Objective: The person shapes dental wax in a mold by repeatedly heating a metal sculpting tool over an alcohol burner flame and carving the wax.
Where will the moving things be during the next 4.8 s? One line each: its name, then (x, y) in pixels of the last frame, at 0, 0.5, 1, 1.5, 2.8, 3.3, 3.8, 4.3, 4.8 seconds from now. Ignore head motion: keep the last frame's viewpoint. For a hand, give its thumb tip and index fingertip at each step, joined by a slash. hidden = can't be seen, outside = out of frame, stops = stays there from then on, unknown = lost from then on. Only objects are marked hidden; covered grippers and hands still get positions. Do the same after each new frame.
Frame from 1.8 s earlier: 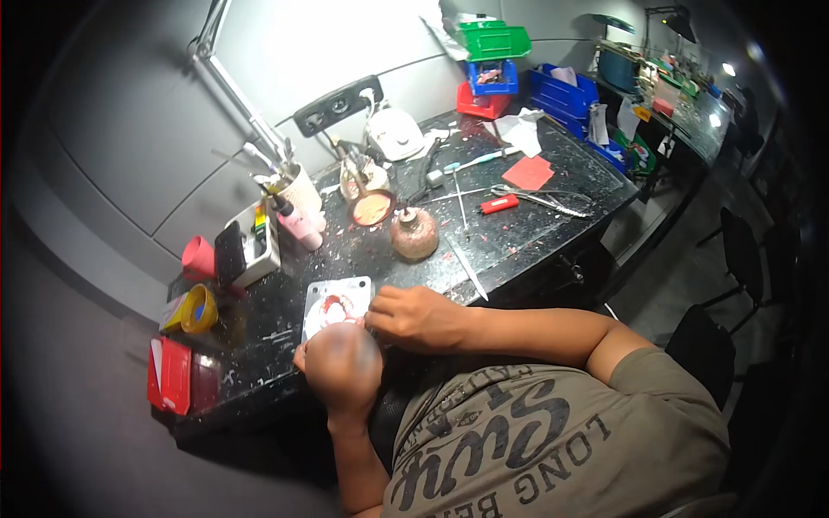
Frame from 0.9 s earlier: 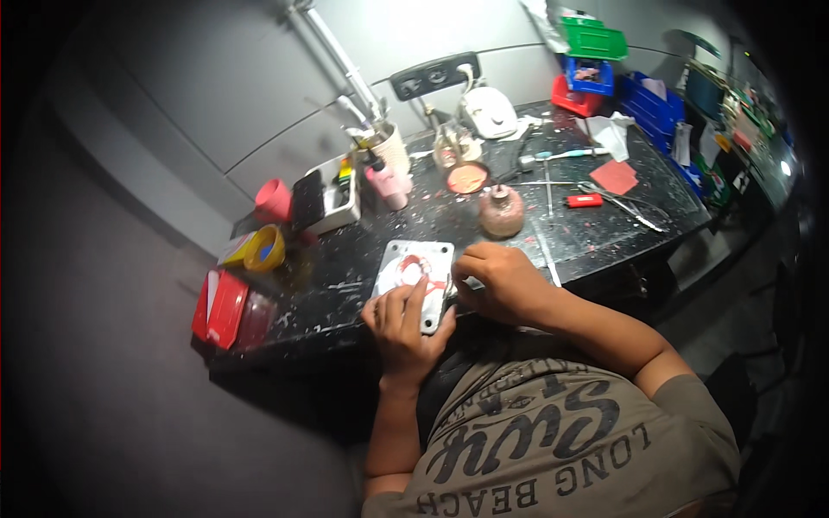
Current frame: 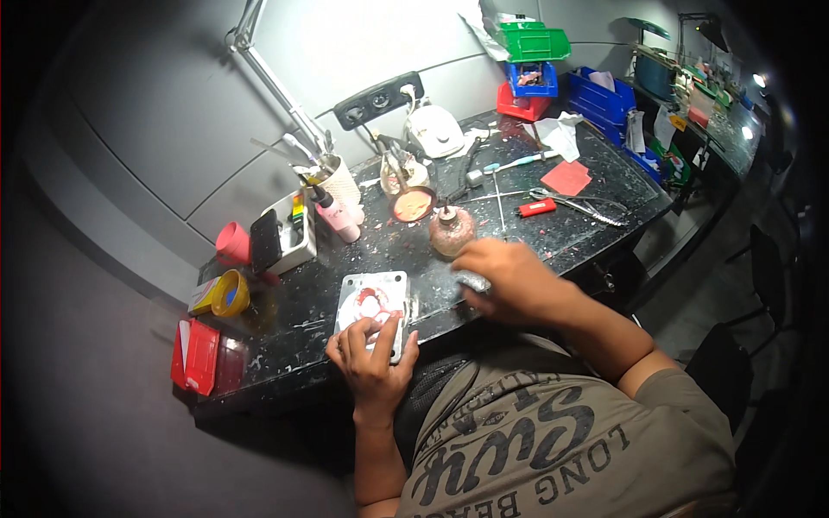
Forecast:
metal dental mold with white plaster and pink wax: (372, 312) (372, 312) (372, 312) (372, 312) (372, 312) (372, 312) (372, 312) (376, 300) (385, 293)
thin metal wax sculpting tool: (499, 202) (499, 202) (499, 202) (499, 202) (499, 202) (499, 202) (499, 199) (490, 167) (487, 153)
left hand: (412, 336)/(396, 314) (414, 334)/(398, 312) (419, 334)/(391, 312) (420, 334)/(395, 311) (419, 330)/(393, 312) (421, 330)/(397, 310) (415, 335)/(392, 314) (405, 327)/(376, 299) (415, 323)/(373, 279)
right hand: (466, 287)/(457, 266) (548, 227)/(549, 223) (471, 278)/(475, 272) (414, 312)/(413, 300) (438, 335)/(429, 317) (436, 319)/(414, 305) (492, 213)/(498, 206) (491, 179)/(493, 172) (479, 154)/(477, 153)

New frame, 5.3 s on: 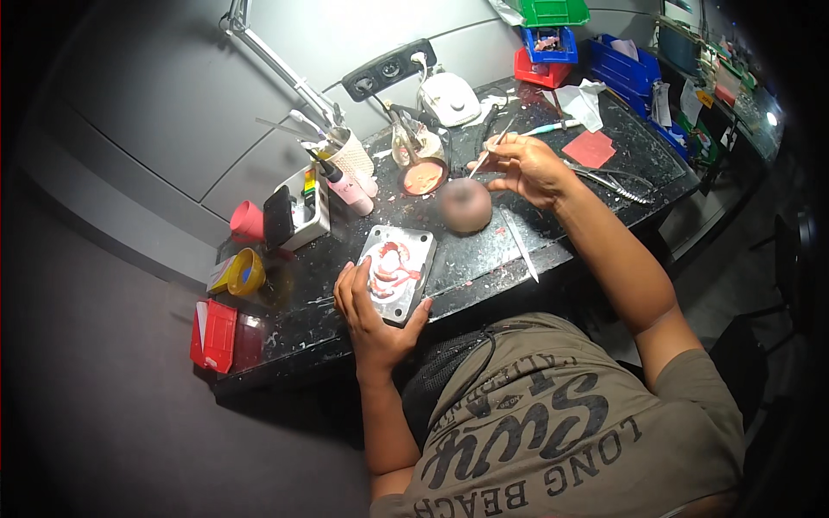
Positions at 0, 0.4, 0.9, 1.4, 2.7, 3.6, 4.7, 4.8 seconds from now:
thin metal wax sculpting tool: (492, 148) (486, 146) (494, 141) (496, 143) (497, 142) (499, 142) (492, 114) (495, 118)
right hand: (488, 139)/(484, 143) (487, 138)/(480, 136) (489, 135)/(485, 134) (493, 142)/(493, 143) (497, 135)/(492, 133) (497, 135)/(492, 136) (488, 115)/(483, 116) (492, 117)/(486, 117)

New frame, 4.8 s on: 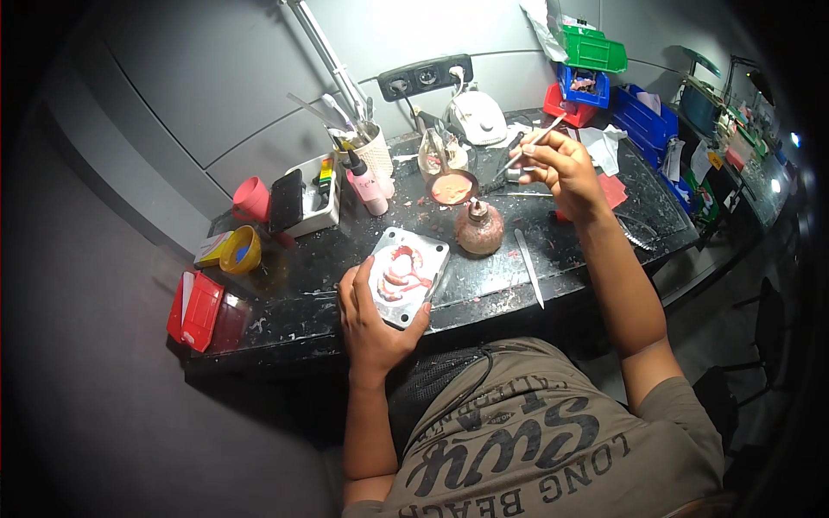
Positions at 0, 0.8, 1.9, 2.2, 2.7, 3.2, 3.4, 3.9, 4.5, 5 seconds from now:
metal dental mold with white plaster and pink wax: (405, 275) (419, 289) stops
thin metal wax sculpting tool: (530, 146) (481, 246) (523, 143) (514, 143) (525, 160) (491, 221) (473, 249) (475, 249) (527, 143) (530, 148)
left hand: (422, 302)/(372, 257) (422, 324)/(384, 265) (426, 327)/(387, 267) stops
right hand: (525, 144)/(519, 144) (484, 242)/(480, 236) (518, 142)/(514, 132) (507, 141)/(503, 133) (527, 151)/(521, 147) (489, 220)/(484, 209) (467, 254)/(464, 245) (468, 259)/(466, 250) (521, 138)/(519, 129) (530, 141)/(526, 135)

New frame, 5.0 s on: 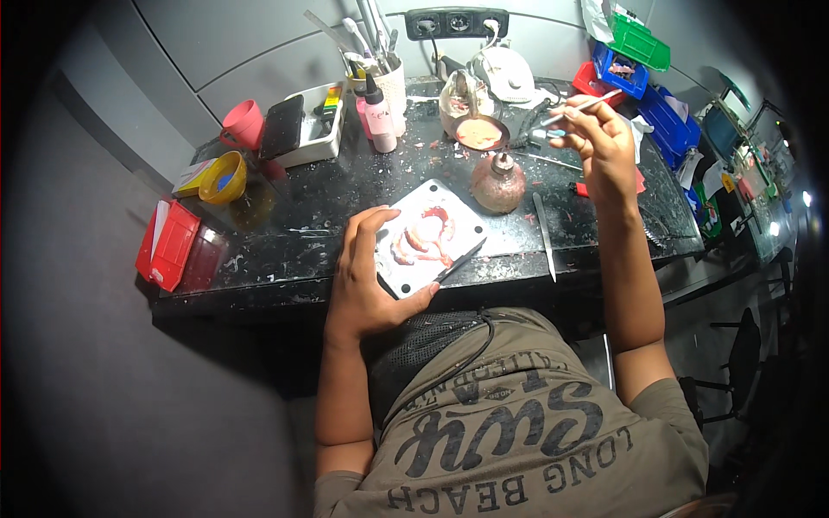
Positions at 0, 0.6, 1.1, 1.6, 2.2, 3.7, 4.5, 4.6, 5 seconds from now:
thin metal wax sculpting tool: (566, 114) (522, 174) (500, 204) (501, 202) (557, 107) (506, 206) (510, 200) (514, 196) (557, 113)
right hand: (569, 107)/(564, 100) (523, 169)/(520, 159) (490, 213)/(488, 205) (492, 213)/(490, 199) (551, 101)/(550, 93) (496, 214)/(495, 199) (503, 206)/(503, 193) (512, 194)/(512, 181) (552, 106)/(552, 97)

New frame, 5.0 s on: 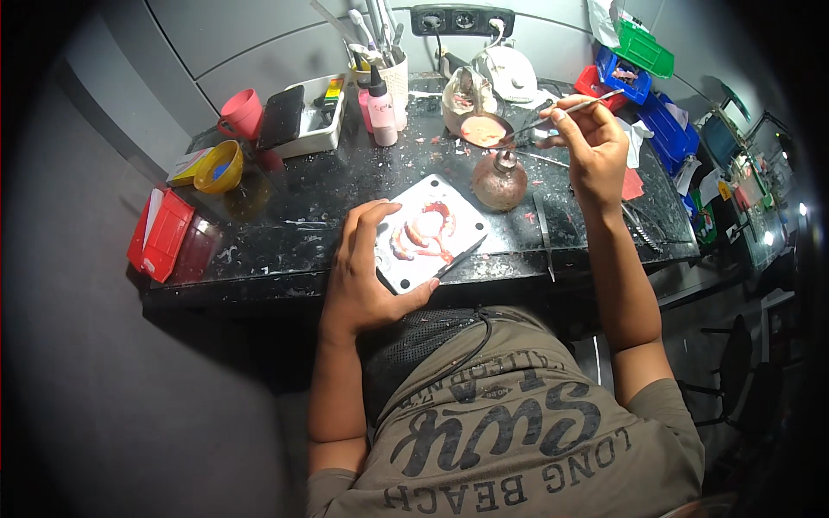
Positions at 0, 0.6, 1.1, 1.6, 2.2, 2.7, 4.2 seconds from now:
thin metal wax sculpting tool: (561, 114) (572, 127) (505, 201) (497, 206) (564, 108) (578, 124) (504, 213)
right hand: (556, 107)/(557, 98) (574, 119)/(572, 112) (493, 206)/(494, 194) (490, 209)/(489, 199) (559, 102)/(557, 94) (580, 117)/(574, 109) (494, 218)/(492, 204)

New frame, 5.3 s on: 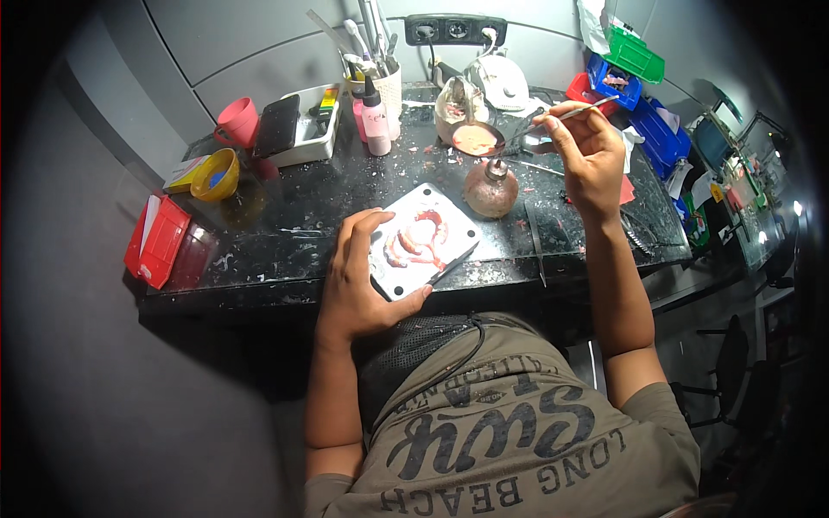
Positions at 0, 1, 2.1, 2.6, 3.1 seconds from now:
thin metal wax sculpting tool: (562, 117) (558, 126) (494, 222) (497, 226) (499, 228)
right hand: (549, 117)/(549, 106) (558, 121)/(554, 113) (494, 221)/(493, 209) stops

